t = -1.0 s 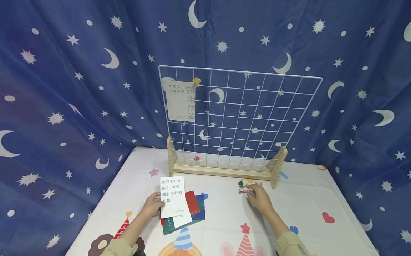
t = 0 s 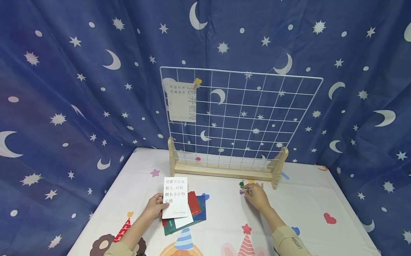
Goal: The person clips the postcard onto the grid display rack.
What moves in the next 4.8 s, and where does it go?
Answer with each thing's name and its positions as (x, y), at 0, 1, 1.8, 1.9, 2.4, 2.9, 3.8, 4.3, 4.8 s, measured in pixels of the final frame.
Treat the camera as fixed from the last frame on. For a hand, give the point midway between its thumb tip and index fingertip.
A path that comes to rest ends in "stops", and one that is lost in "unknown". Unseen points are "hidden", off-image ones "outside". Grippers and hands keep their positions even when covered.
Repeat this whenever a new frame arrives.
white postcard with large Chinese text: (175, 197) (179, 196) (179, 196) (179, 197) (180, 196) (180, 196) (183, 194) (185, 191) (188, 188)
left hand: (167, 200) (171, 199) (171, 199) (171, 200) (172, 199) (172, 200) (175, 197) (178, 195) (180, 192)

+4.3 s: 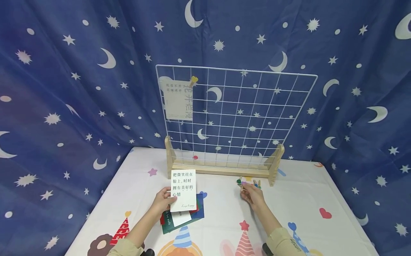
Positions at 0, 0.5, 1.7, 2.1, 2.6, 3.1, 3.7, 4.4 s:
white postcard with large Chinese text: (183, 190) (186, 187) (192, 173) (196, 168) (203, 157) (206, 149) (209, 138) (213, 122)
wooden clip with purple heart: (243, 184) (240, 188) (242, 194) (238, 192) (236, 187) (237, 176) (239, 163) (237, 142)
left hand: (175, 193) (178, 190) (183, 179) (187, 174) (193, 163) (195, 154) (198, 144) (202, 129)
right hand: (241, 183) (238, 186) (242, 193) (238, 192) (237, 188) (238, 174) (239, 162) (239, 141)

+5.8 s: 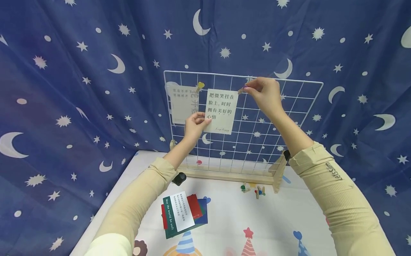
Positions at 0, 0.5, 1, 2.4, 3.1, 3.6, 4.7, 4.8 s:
white postcard with large Chinese text: (220, 112) (219, 110) (216, 108) (217, 107) (222, 106) (223, 104) (230, 103) (230, 102)
wooden clip with purple heart: (241, 90) (239, 87) (236, 87) (234, 89) (238, 87) (245, 84) (250, 85) (249, 85)
left hand: (209, 118) (208, 116) (206, 114) (205, 112) (210, 112) (212, 110) (218, 109) (218, 108)
right hand: (245, 87) (242, 83) (240, 83) (236, 84) (239, 82) (249, 80) (254, 82) (254, 83)

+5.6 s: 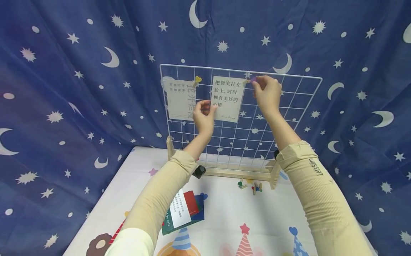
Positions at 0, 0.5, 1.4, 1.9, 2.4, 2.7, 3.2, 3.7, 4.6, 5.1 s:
left hand: (212, 104) (214, 105) (215, 104) (213, 104) (209, 107) (207, 110) (202, 119) (198, 130) (186, 151) (182, 160)
right hand: (254, 79) (252, 80) (252, 79) (254, 79) (256, 82) (258, 85) (256, 99) (257, 116) (263, 141) (263, 156)

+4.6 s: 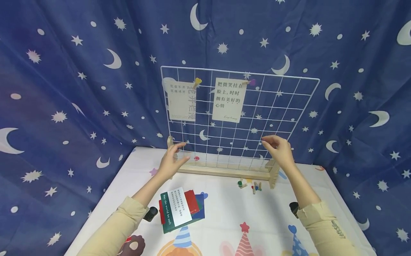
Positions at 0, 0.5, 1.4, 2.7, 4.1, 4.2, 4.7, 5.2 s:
left hand: (187, 151) (183, 159) (173, 184) (173, 197) stops
right hand: (262, 140) (262, 156) (261, 177) (259, 189) (258, 202) (258, 202) (259, 200) (260, 199)

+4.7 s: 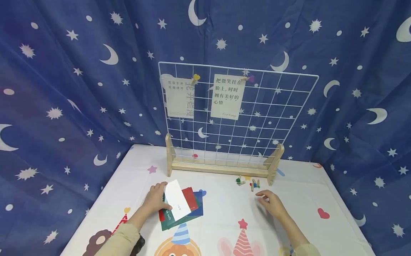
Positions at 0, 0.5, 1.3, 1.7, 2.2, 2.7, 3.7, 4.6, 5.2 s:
white and green postcard: (175, 201) (176, 209) (182, 224) (185, 221) (192, 215) (186, 198) (190, 185) (193, 176) (194, 174)
left hand: (168, 195) (168, 195) (174, 213) (175, 212) (181, 207) (176, 196) (178, 184) (180, 176) (183, 174)
right hand: (257, 197) (258, 196) (261, 195) (256, 189) (244, 187) (240, 182) stops

